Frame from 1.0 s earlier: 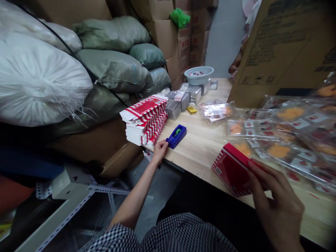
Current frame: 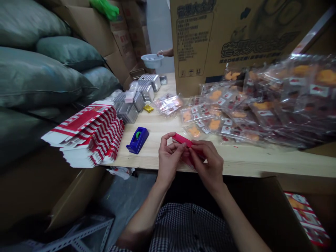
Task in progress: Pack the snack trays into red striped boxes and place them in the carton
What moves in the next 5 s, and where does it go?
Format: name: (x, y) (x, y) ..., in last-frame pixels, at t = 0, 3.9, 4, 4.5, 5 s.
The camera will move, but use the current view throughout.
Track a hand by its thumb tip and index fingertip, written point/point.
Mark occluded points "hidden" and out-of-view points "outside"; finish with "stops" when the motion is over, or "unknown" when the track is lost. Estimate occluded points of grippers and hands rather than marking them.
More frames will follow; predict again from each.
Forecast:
red striped box: (81, 122) (71, 117) (68, 98) (190, 174) (193, 166)
left hand: (186, 144)/(177, 135) (63, 130)/(68, 133) (50, 132)/(60, 131) (183, 168)/(179, 156) (190, 169)/(183, 154)

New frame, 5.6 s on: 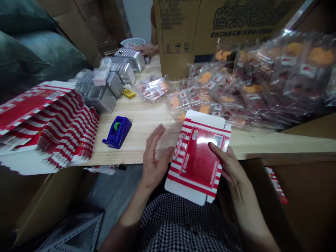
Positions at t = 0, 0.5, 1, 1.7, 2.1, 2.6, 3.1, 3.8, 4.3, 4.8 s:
red striped box: (200, 157) (186, 176) (188, 170) (191, 161) (191, 160) (188, 164) (184, 165) (189, 166) (188, 172) (184, 166)
left hand: (178, 151)/(172, 130) (176, 155)/(170, 140) (179, 150)/(176, 134) (192, 168)/(181, 146) (197, 172)/(183, 144) (184, 163)/(183, 155) (174, 155)/(177, 151) (180, 161)/(174, 143) (179, 162)/(173, 145) (171, 156)/(166, 143)

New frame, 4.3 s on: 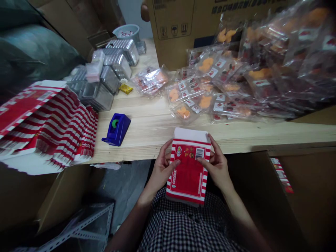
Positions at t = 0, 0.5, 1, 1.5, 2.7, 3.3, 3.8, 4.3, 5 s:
red striped box: (188, 168) (184, 163) (185, 174) (181, 172) (184, 183) (183, 186) (185, 188) stops
left hand: (179, 159)/(172, 141) (170, 153)/(165, 140) (172, 161)/(166, 146) (164, 153)/(163, 141) (166, 151)/(163, 137) (166, 154)/(170, 150) (169, 156)/(174, 151) (173, 154)/(178, 147) (173, 157)/(179, 154)
right hand: (199, 157)/(210, 135) (193, 172)/(189, 154) (203, 160)/(207, 139) (199, 161)/(197, 146) (196, 150)/(199, 138) (196, 153)/(195, 150) (197, 154)/(196, 155) (188, 152)/(181, 147) (194, 157)/(188, 157)

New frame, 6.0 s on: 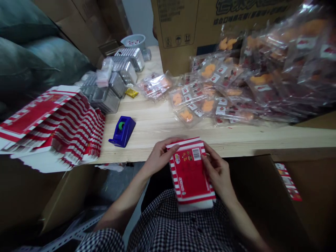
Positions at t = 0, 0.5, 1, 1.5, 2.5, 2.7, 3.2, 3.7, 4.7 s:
red striped box: (192, 174) (201, 157) (196, 159) (198, 163) (188, 189) (190, 187) (190, 191) (190, 193) (184, 169)
left hand: (179, 145)/(183, 141) (190, 148)/(192, 141) (185, 143)/(186, 138) (183, 147)/(187, 142) (181, 165)/(190, 152) (178, 159)/(183, 151) (176, 156)/(181, 155) (175, 161)/(177, 159) (123, 143)/(115, 139)
right hand: (202, 157)/(203, 142) (184, 160)/(208, 133) (181, 168)/(198, 139) (180, 168)/(195, 140) (199, 157)/(190, 147) (199, 159)/(191, 152) (200, 159)/(192, 154) (202, 166)/(195, 159) (202, 153)/(202, 146)

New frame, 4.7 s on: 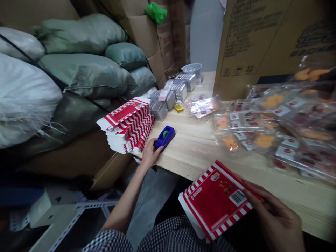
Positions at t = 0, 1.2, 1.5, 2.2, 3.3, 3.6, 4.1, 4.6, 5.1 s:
red striped box: (216, 201) (207, 194) (213, 203) (219, 206) (229, 183) (241, 174) (222, 170) (235, 161) (235, 161)
clear wrapped snack tray: (240, 141) (240, 141) (240, 141) (240, 141) (240, 141) (240, 141) (240, 141) (232, 134) (220, 145)
left hand: (163, 147)/(158, 141) (164, 158)/(166, 157) (212, 186)/(202, 163) (214, 188)/(217, 179) (219, 170)/(216, 175) (215, 173)/(222, 167) (230, 153)/(229, 140) (218, 133)/(225, 130) (198, 142)/(210, 136)
right hand: (247, 194)/(247, 186) (234, 198)/(230, 190) (228, 206)/(220, 194) (233, 199)/(226, 191) (269, 205)/(274, 201) (294, 199)/(294, 189) (231, 188)/(231, 174) (228, 186)/(228, 174) (253, 177)/(250, 163)

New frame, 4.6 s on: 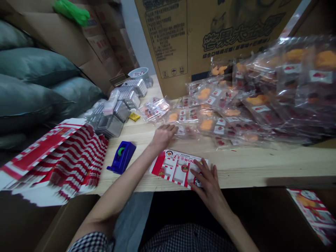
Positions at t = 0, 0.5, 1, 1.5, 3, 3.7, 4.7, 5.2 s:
red striped box: (180, 169) (180, 169) (180, 169) (180, 169) (180, 169) (184, 156) (191, 160) (193, 162)
clear wrapped snack tray: (184, 132) (171, 150) (186, 165) (137, 182) (157, 187) (119, 178) (140, 182) (143, 178)
left hand: (173, 135)/(178, 130) (150, 155)/(158, 145) (149, 182)/(144, 158) (136, 196)/(127, 177) (145, 201)/(153, 196) (114, 191)/(111, 181) (136, 207)/(139, 186) (136, 191)/(134, 188)
right hand: (192, 183)/(189, 171) (200, 170)/(198, 157) (199, 172)/(197, 161) (134, 224)/(141, 178) (166, 163)/(163, 154) (178, 179)/(173, 158) unknown

